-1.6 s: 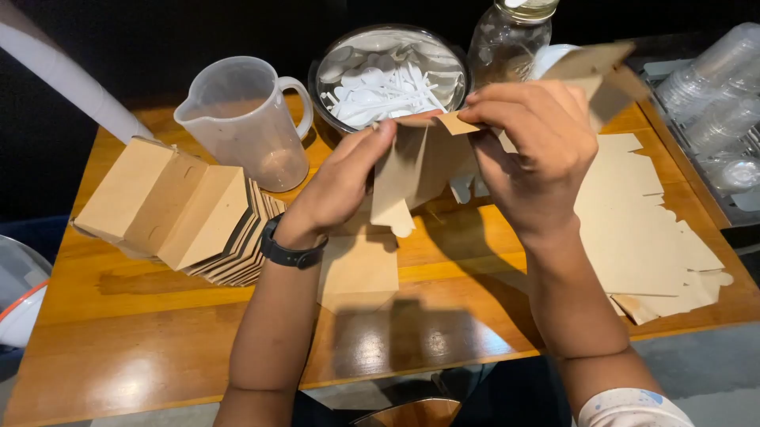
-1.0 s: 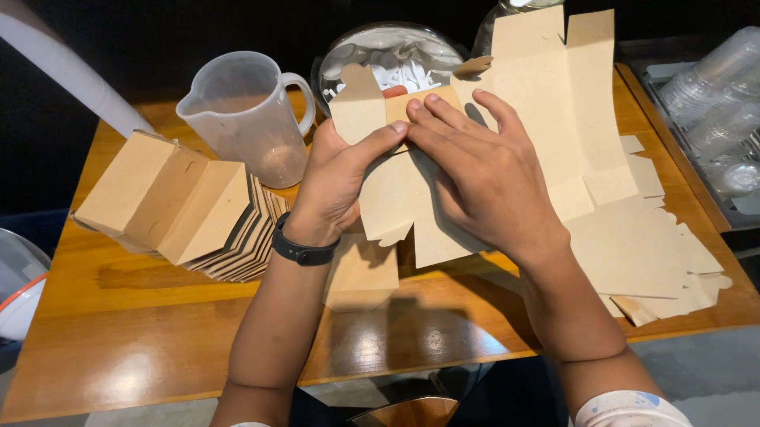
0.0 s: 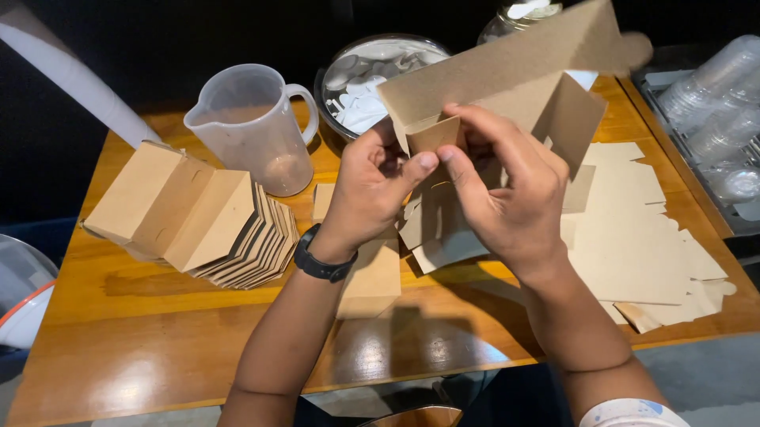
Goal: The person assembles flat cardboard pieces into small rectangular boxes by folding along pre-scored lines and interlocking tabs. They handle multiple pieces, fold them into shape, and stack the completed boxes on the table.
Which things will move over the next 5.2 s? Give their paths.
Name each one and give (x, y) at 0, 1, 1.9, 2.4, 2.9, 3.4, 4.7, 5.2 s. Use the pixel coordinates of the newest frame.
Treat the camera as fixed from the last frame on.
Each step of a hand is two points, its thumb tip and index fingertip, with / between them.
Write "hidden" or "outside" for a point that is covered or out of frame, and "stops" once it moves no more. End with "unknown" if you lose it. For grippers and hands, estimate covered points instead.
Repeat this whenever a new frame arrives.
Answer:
brown cardboard box blank: (505, 101) (482, 92) (436, 108) (511, 103) (481, 113) (354, 124) (453, 61) (313, 97)
left hand: (433, 158)/(433, 120) (372, 114)/(393, 93) (397, 168)/(410, 98) (471, 193)/(471, 109) (350, 116)/(426, 161) (415, 142)/(403, 114) (426, 143)/(422, 123) (445, 150)/(442, 138)
right hand: (448, 143)/(454, 110) (405, 255)/(370, 176) (407, 186)/(413, 115) (590, 91)/(557, 82) (476, 134)/(483, 140) (461, 170)/(456, 179) (474, 133)/(470, 133) (477, 146)/(469, 143)

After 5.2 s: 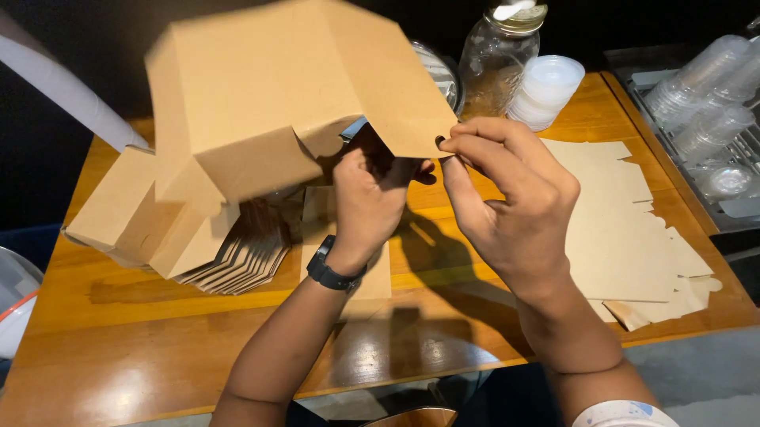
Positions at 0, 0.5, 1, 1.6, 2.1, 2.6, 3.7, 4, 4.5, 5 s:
brown cardboard box blank: (291, 101) (317, 166) (306, 197) (306, 196) (315, 215) (306, 189) (418, 109) (395, 114) (387, 149) (351, 122)
left hand: (428, 153)/(425, 141) (418, 156)/(422, 144) (424, 162)/(416, 148) (409, 175)/(385, 133) (406, 170)/(401, 147) (401, 181)/(398, 153) (434, 251)/(429, 163) (342, 174)/(367, 152) (387, 139)/(379, 129) (407, 161)/(408, 149)
right hand: (456, 148)/(448, 145) (462, 143)/(453, 138) (450, 143)/(444, 141) (419, 180)/(461, 172) (427, 175)/(436, 169) (421, 186)/(436, 193) (476, 174)/(473, 153) (398, 234)/(450, 189) (438, 147)/(434, 151) (438, 143)/(441, 140)

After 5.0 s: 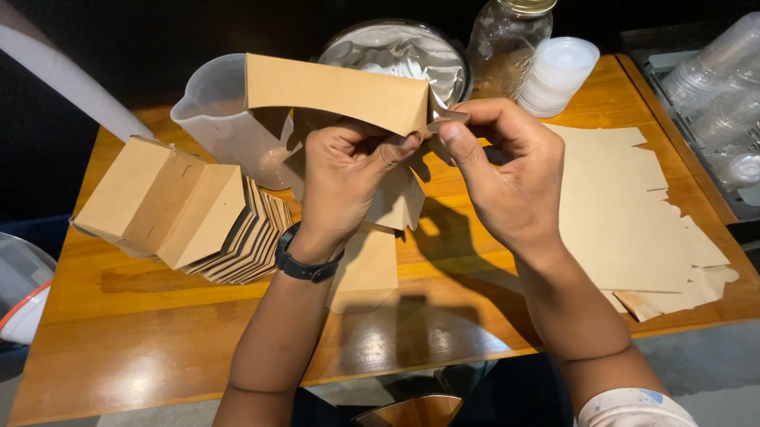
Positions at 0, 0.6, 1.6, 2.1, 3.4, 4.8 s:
brown cardboard box blank: (356, 107) (355, 123) (371, 147) (374, 150) (404, 186) (394, 80)
left hand: (414, 146)/(415, 134) (426, 158)/(412, 139) (421, 182)/(416, 164) (405, 157)/(396, 162) (420, 149)/(423, 142) (423, 151)/(426, 124)
right hand: (447, 127)/(449, 125) (431, 150)/(438, 142) (436, 199)/(437, 195) (440, 178)/(473, 134) (427, 174)/(441, 218) (471, 112)/(436, 97)

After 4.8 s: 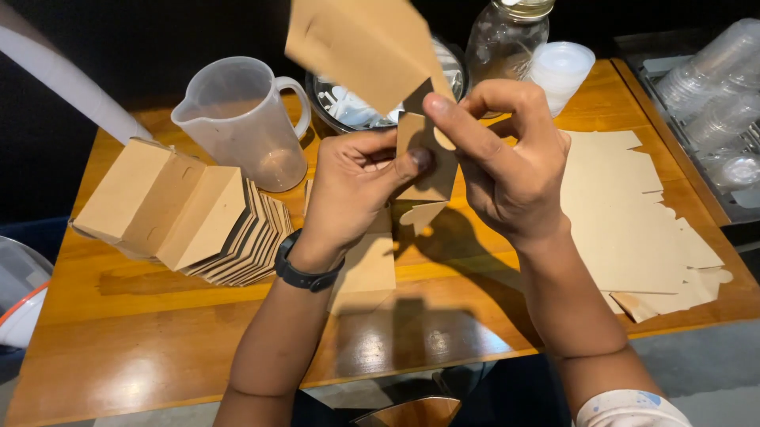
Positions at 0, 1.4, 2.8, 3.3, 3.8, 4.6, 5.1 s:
brown cardboard box blank: (398, 83) (375, 99) (376, 93) (387, 87) (381, 90) (342, 112) (338, 116)
left hand: (425, 154)/(428, 127) (426, 150)/(420, 129) (425, 148)/(419, 133) (416, 136)/(410, 128) (417, 137)/(405, 111) (392, 121)/(384, 129) (405, 130)/(419, 123)
right hand: (473, 115)/(440, 101) (453, 120)/(488, 102) (458, 121)/(528, 73) (452, 130)/(529, 81) (449, 132)/(523, 94) (420, 176)/(435, 151) (426, 163)/(445, 122)

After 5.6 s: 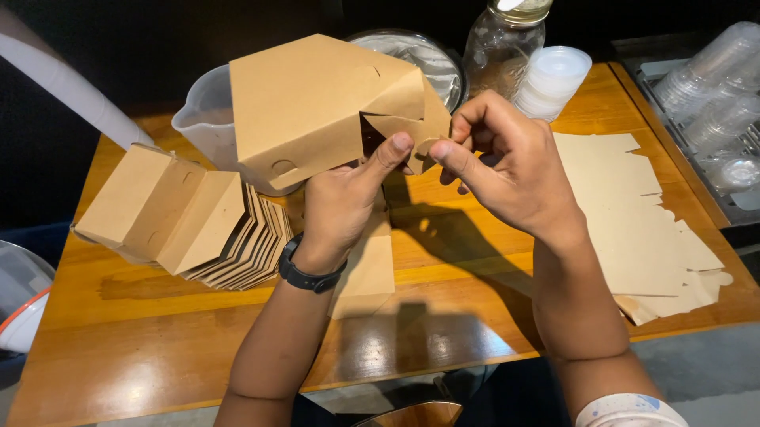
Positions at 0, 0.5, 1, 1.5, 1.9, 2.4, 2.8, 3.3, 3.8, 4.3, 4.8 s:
brown cardboard box blank: (338, 109) (341, 113) (325, 106) (320, 113) (383, 139) (400, 120) (366, 107) (381, 87) (418, 140) (422, 175) (419, 164)
left hand: (404, 138)/(398, 115) (407, 137)/(409, 133) (404, 140)/(402, 132) (402, 147)/(397, 142) (397, 151)/(402, 137) (449, 215)/(448, 111) (377, 141)/(363, 63) (414, 152)/(375, 81) (410, 140)/(413, 129) (418, 150)/(414, 152) (416, 145)/(417, 130)
right hand: (431, 149)/(464, 148) (429, 140)/(460, 144) (426, 144)/(445, 142) (427, 140)/(439, 143) (424, 235)/(454, 81) (449, 116)/(484, 91) (418, 165)/(435, 129) (440, 133)/(466, 103) (443, 137)/(473, 102) (454, 121)/(499, 105) (439, 134)/(486, 106)

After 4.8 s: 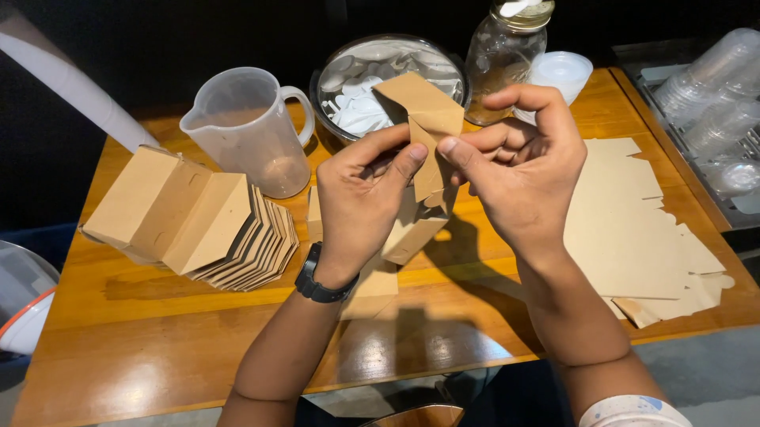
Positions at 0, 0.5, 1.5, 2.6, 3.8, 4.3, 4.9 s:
brown cardboard box blank: (425, 166) (426, 166) (404, 155) (425, 164) hidden hidden (396, 221)
left hand: (422, 147)/(423, 132) (426, 151)/(422, 132) (395, 133)/(390, 110) (401, 146)/(387, 138) unknown
right hand: (445, 136)/(491, 109) (450, 133)/(502, 97) (448, 138)/(462, 145) (555, 387)/(518, 406) unknown

